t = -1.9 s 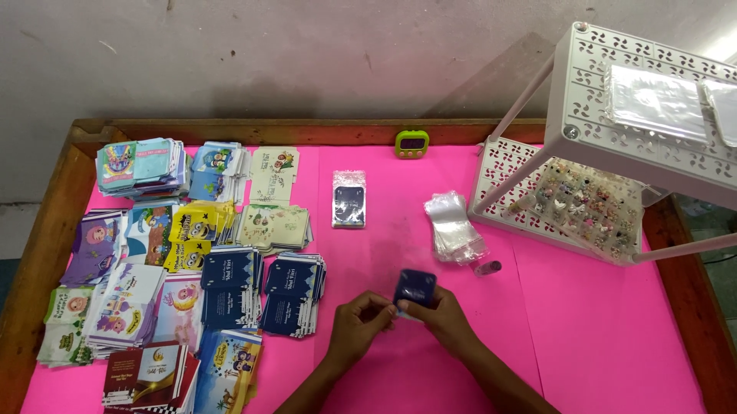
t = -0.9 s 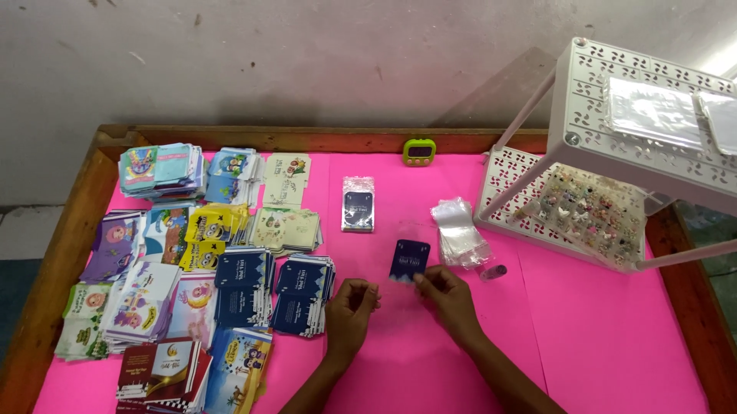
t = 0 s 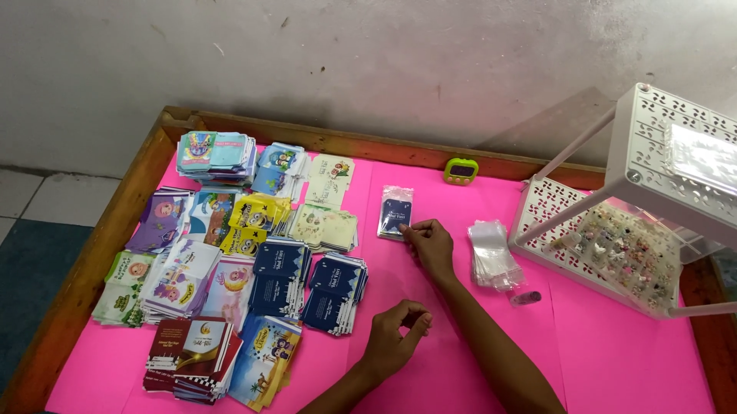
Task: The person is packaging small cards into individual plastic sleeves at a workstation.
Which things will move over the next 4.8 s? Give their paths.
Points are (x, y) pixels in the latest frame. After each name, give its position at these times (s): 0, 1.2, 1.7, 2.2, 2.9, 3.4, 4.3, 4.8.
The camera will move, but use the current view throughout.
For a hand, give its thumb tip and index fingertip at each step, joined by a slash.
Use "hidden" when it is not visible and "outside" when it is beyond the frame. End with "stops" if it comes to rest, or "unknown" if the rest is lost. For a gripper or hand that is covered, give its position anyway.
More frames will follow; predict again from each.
navy envelope card with white back: (332, 293) (332, 293) (332, 278) (335, 279) (435, 327) (440, 339) (428, 308) (420, 305)
left hand: (429, 318)/(428, 317) (403, 295)/(399, 292) (366, 285)/(350, 277) (363, 280)/(351, 288) (424, 316)/(418, 315) (431, 313)/(422, 322) (430, 303)/(424, 282) (436, 321)/(443, 298)
right hand: (401, 226)/(412, 232) (411, 250)/(424, 257) (430, 299)/(437, 302) (429, 298)/(435, 300) (461, 283)/(439, 291) (497, 283)/(448, 295) (449, 299)/(453, 298) (527, 298)/(561, 294)

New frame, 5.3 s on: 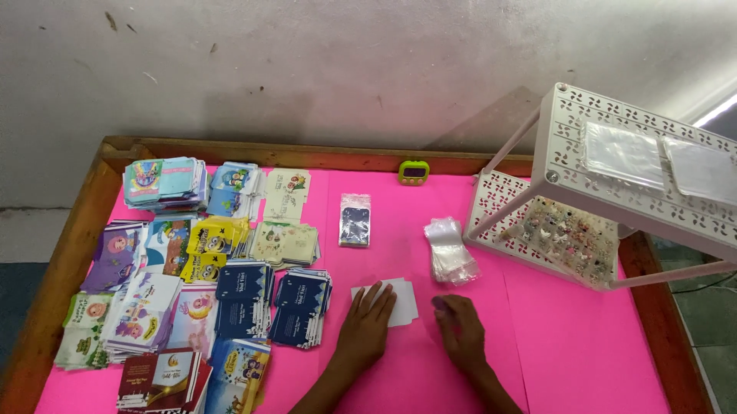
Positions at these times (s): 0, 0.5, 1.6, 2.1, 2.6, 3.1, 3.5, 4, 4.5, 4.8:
small purple glue stick: (443, 307) (423, 316) (418, 326) (405, 301) (404, 301) (406, 344) (415, 334) (414, 309) (406, 303) (402, 300)
right hand: (440, 312)/(439, 299) (413, 317)/(414, 304) (409, 325)/(410, 315) (396, 302)/(396, 290) (395, 303)/(395, 291) (397, 341)/(398, 334) (405, 332)/(407, 322) (404, 309)/(405, 299) (396, 303)/(398, 294) (393, 303)/(393, 293)

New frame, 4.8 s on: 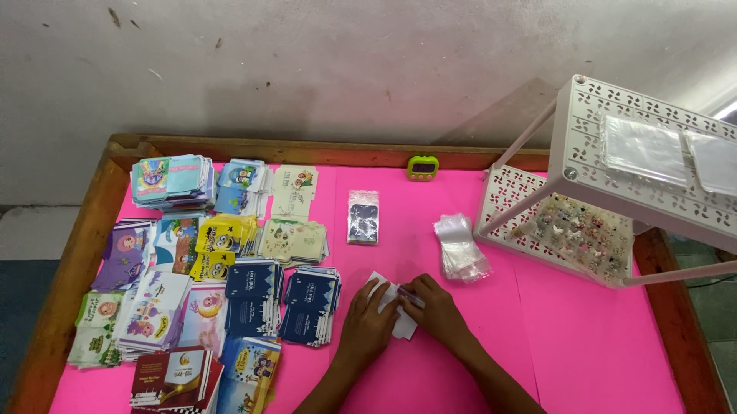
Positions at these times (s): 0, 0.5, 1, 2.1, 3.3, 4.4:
small purple glue stick: (411, 298) (414, 346) (419, 346) (413, 299) (424, 304) (432, 316)
right hand: (402, 301)/(403, 291) (407, 346)/(406, 339) (410, 345)/(406, 336) (404, 302)/(404, 291) (416, 306)/(417, 298) (423, 317)/(427, 309)

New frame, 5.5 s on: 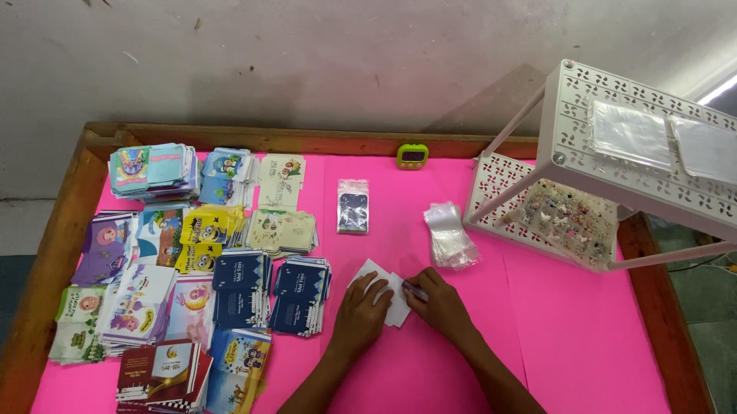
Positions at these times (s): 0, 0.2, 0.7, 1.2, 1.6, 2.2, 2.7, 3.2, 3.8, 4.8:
small purple glue stick: (416, 291) (403, 280) (401, 279) (412, 324) (416, 313) (403, 281) (401, 279) (410, 329) (429, 305) (411, 316)
right hand: (406, 293)/(408, 285) (393, 282)/(395, 274) (392, 283)/(394, 272) (404, 325)/(405, 316) (406, 314)/(410, 305) (394, 283)/(393, 274) (391, 280)/(391, 272) (403, 328)/(401, 319) (419, 306)/(420, 293) (404, 316)/(407, 307)

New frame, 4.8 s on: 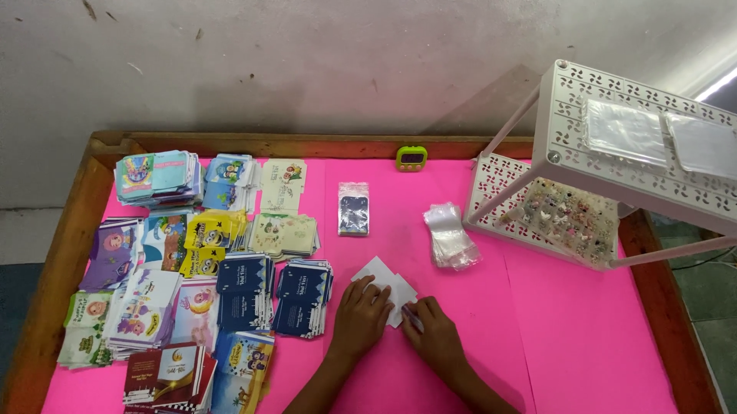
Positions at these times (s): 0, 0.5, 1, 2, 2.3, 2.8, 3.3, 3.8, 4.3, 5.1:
small purple glue stick: (412, 317) (420, 310) (412, 292) (417, 312) (419, 311) (415, 315) (406, 286) (407, 289) (404, 336) (439, 297)
left hand: (390, 302)/(389, 288) (391, 301)/(389, 288) (390, 301)/(393, 292) (391, 302)/(393, 290) (391, 303)/(394, 289) (392, 303)/(394, 290) (390, 303)/(392, 295) (390, 304)/(392, 295) (390, 303)/(393, 296) (379, 306)/(403, 293)
right hand: (405, 317)/(408, 308) (412, 312)/(414, 299) (405, 293)/(406, 283) (408, 311)/(413, 305) (408, 315)/(411, 306) (406, 316)/(407, 307) (399, 288)/(401, 280) (399, 290)/(401, 281) (396, 338)/(395, 329) (438, 301)/(433, 281)

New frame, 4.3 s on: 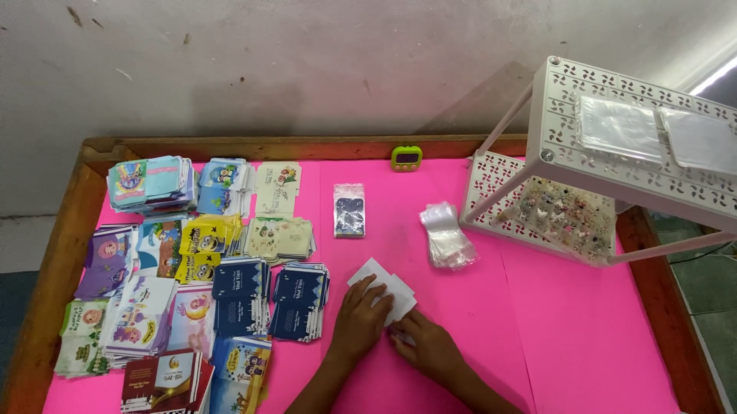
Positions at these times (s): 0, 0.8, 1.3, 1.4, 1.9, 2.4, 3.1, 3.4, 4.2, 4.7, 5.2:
small purple glue stick: (403, 337) (437, 297) (472, 277) stops
left hand: (388, 304)/(390, 297) (377, 308)/(400, 294) (401, 342)/(397, 305) (399, 335)/(398, 304) (393, 320)/(397, 304) (377, 319)/(394, 302) (376, 322)/(395, 302) (375, 322)/(394, 302) (375, 325)/(394, 303) (377, 327)/(394, 296) (380, 329)/(394, 293)
right hand: (394, 339)/(394, 330) (435, 302)/(430, 281) (465, 281)/(474, 271) (467, 281)/(480, 266) (421, 315)/(422, 314) (395, 322)/(401, 333) (402, 321)/(413, 331) (421, 318)/(433, 328) (400, 325)/(410, 337) (419, 319)/(427, 331) (397, 326)/(405, 336)

